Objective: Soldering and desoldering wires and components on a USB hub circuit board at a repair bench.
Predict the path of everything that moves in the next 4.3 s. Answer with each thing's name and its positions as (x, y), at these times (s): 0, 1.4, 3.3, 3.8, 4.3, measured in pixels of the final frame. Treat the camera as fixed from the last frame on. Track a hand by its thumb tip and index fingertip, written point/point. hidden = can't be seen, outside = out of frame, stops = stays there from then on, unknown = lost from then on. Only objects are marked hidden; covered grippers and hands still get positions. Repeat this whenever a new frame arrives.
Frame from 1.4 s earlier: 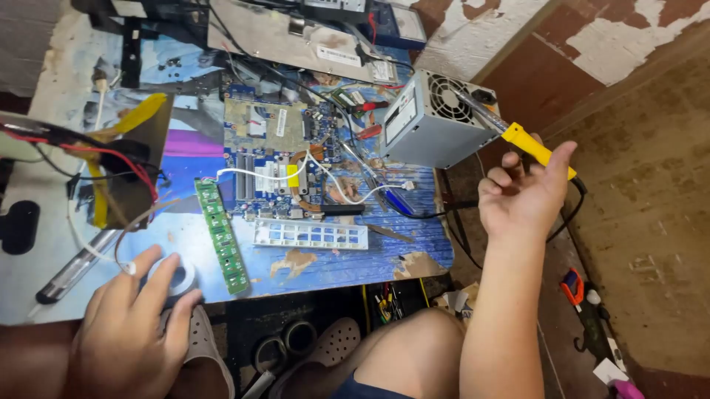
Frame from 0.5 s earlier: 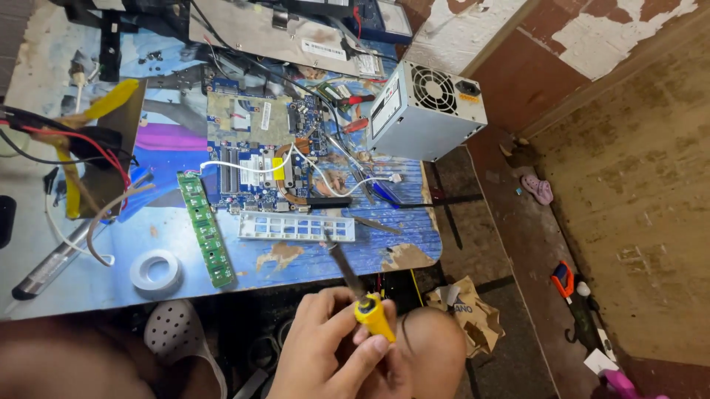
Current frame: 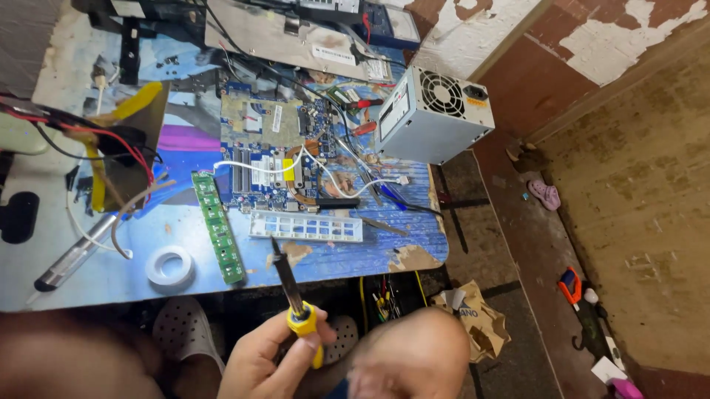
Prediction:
yellow-handled soldering iron: (302, 318) (310, 346) hidden hidden (323, 379)
thin metal tweezers: (358, 162) hidden (394, 247) (402, 281) (397, 278)
left hand: (314, 332)/(328, 320) (315, 361)/(333, 348) unknown
right hand: (371, 336)/(363, 339) (363, 190)/(365, 189) (388, 265)/(408, 293) (412, 287)/(408, 309) (409, 279)/(424, 312)

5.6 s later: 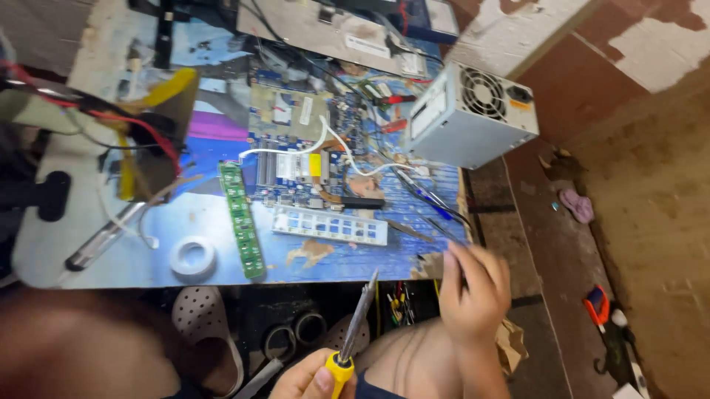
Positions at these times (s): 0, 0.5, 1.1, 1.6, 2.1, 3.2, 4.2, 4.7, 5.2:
yellow-handled soldering iron: hidden (374, 337) (415, 312) (313, 294) (335, 276) (359, 270) (342, 294) (373, 255) (343, 258)
white spool of solder wire: (194, 257) (194, 257) (194, 257) (230, 307) (259, 324) (206, 341) (135, 337) (146, 315) (133, 230)

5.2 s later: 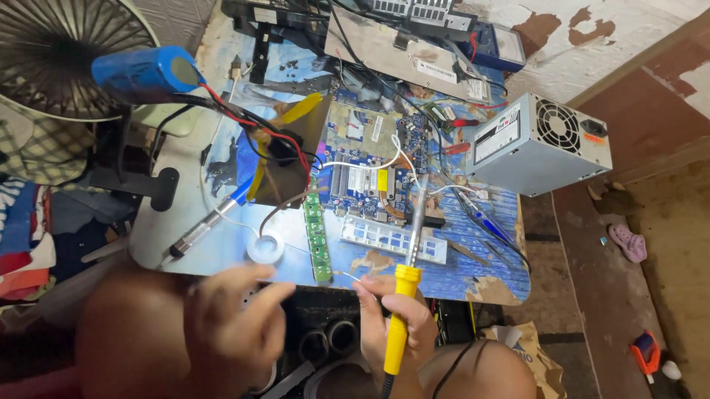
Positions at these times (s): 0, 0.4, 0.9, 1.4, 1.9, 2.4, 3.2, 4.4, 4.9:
yellow-handled soldering iron: (408, 274) (394, 281) (379, 278) (431, 320) (416, 341) (405, 341) (403, 334) (416, 328) (419, 327)
long green USB hub circuit board: (317, 231) (317, 231) (317, 231) (317, 231) (315, 225) (314, 225) (312, 231) (305, 240) (299, 224)
left hand: (265, 296)/(289, 285) (324, 287)/(334, 280) (305, 285)/(310, 284) (309, 284)/(305, 288) (307, 281)/(301, 286) (306, 281)/(300, 289) (302, 280)/(296, 290) (298, 281)/(293, 284) (295, 281)/(293, 287)
right hand: (356, 290)/(385, 304) (351, 298)/(377, 312) (347, 302)/(360, 306) (458, 372)/(443, 330) (442, 355)/(423, 333) (426, 357)/(410, 335) (428, 349)/(408, 325) (446, 339)/(421, 320) (453, 337)/(424, 316)

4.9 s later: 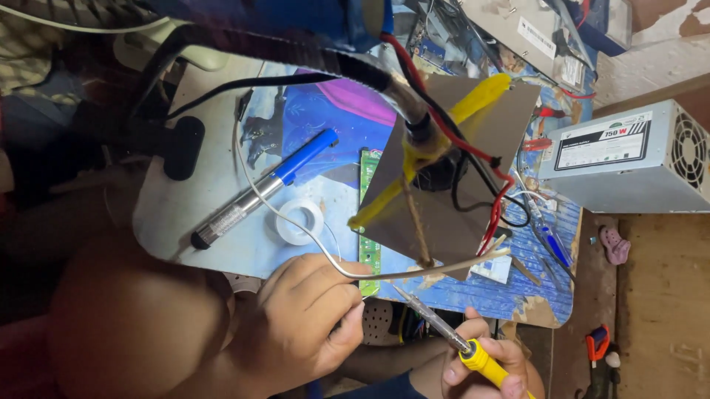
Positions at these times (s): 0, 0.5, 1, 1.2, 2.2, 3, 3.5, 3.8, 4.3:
long green USB hub circuit board: (369, 227) (369, 258) (370, 260) (371, 260) (375, 265) (374, 265) (375, 265) (374, 265) (377, 273)
left hand: (356, 301)/(351, 307) (359, 288)/(355, 300) (357, 286)/(354, 302) (357, 286)/(353, 300) (360, 285)/(358, 297) (361, 285)/(362, 293) (357, 284)/(367, 283) (359, 286)/(363, 290) (361, 286)/(362, 296)
right hand: (515, 375)/(482, 344) (503, 370)/(475, 343) (497, 366)/(468, 338) (499, 368)/(468, 338) (513, 372)/(471, 335) (510, 371)/(473, 334) (509, 372)/(474, 338) (508, 367)/(473, 334) (506, 363)/(472, 331)

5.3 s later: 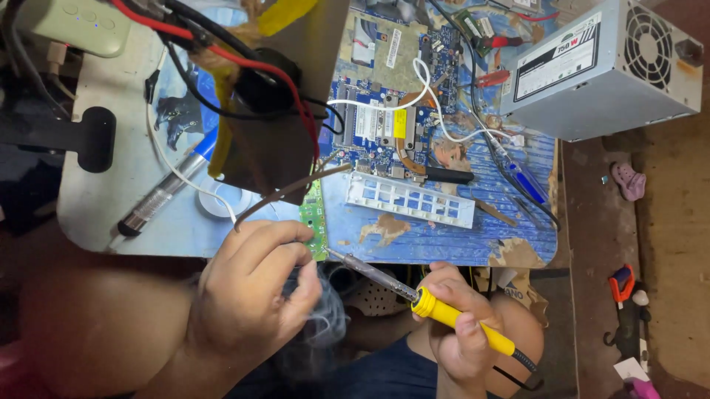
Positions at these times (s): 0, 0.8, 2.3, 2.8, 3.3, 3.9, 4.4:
yellow-handled soldering iron: (424, 301) (425, 303) (422, 303) (430, 304) (502, 210) (493, 199) (560, 212)
long green USB hub circuit board: (313, 208) (312, 201) (313, 192) (313, 190) (316, 186) (316, 203) (371, 208)
white plastic USB hub casing: (410, 201) (410, 201) (410, 201) (410, 201) (420, 200) (420, 209) (472, 184)
left hand: (305, 254)/(303, 261) (309, 258)/(305, 258) (308, 255)/(307, 262) (309, 254)/(309, 261) (314, 255)/(311, 258) (316, 271)/(315, 281) (349, 270)/(347, 278)
right hand: (462, 313)/(431, 290) (460, 315)/(430, 292) (458, 315)/(427, 292) (472, 317)/(440, 293) (447, 241)/(476, 235) (441, 241)/(475, 230) (482, 232)/(526, 238)

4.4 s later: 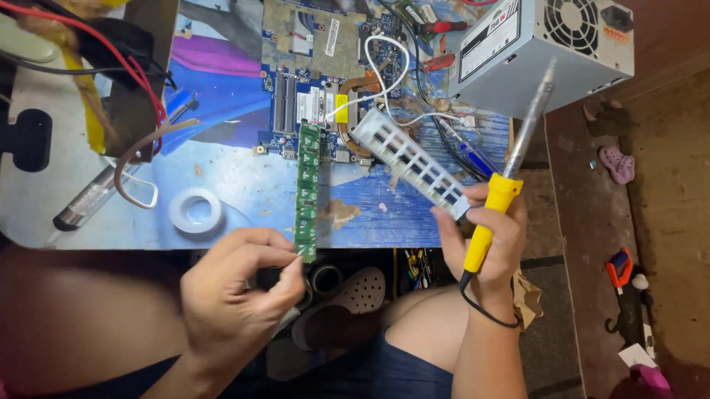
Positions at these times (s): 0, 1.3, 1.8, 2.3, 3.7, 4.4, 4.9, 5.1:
yellow-handled soldering iron: (505, 186) (465, 210) (455, 208) (462, 207) (431, 293) (455, 268) (429, 274) (425, 272)
long green USB hub circuit board: (307, 192) (324, 176) stops
white plastic USB hub casing: (410, 163) (438, 139) stops
blue and silver desoldering pump: (115, 172) (115, 172) (98, 185) (113, 261) (353, 304) (220, 233) (246, 208) (235, 200)
left hand: (296, 256)/(293, 264) (237, 258)/(233, 253) (111, 208)/(86, 166) (117, 294)/(106, 263) (345, 325)/(353, 299) (229, 262)/(236, 225) (269, 230)/(259, 199) (260, 223)/(245, 191)
right hand: (436, 213)/(474, 215) (448, 265)/(445, 241) (434, 263)/(437, 237) (438, 258)/(441, 239) (408, 370)/(414, 330) (487, 289)/(476, 272) (465, 288)/(447, 276) (460, 282)/(441, 272)

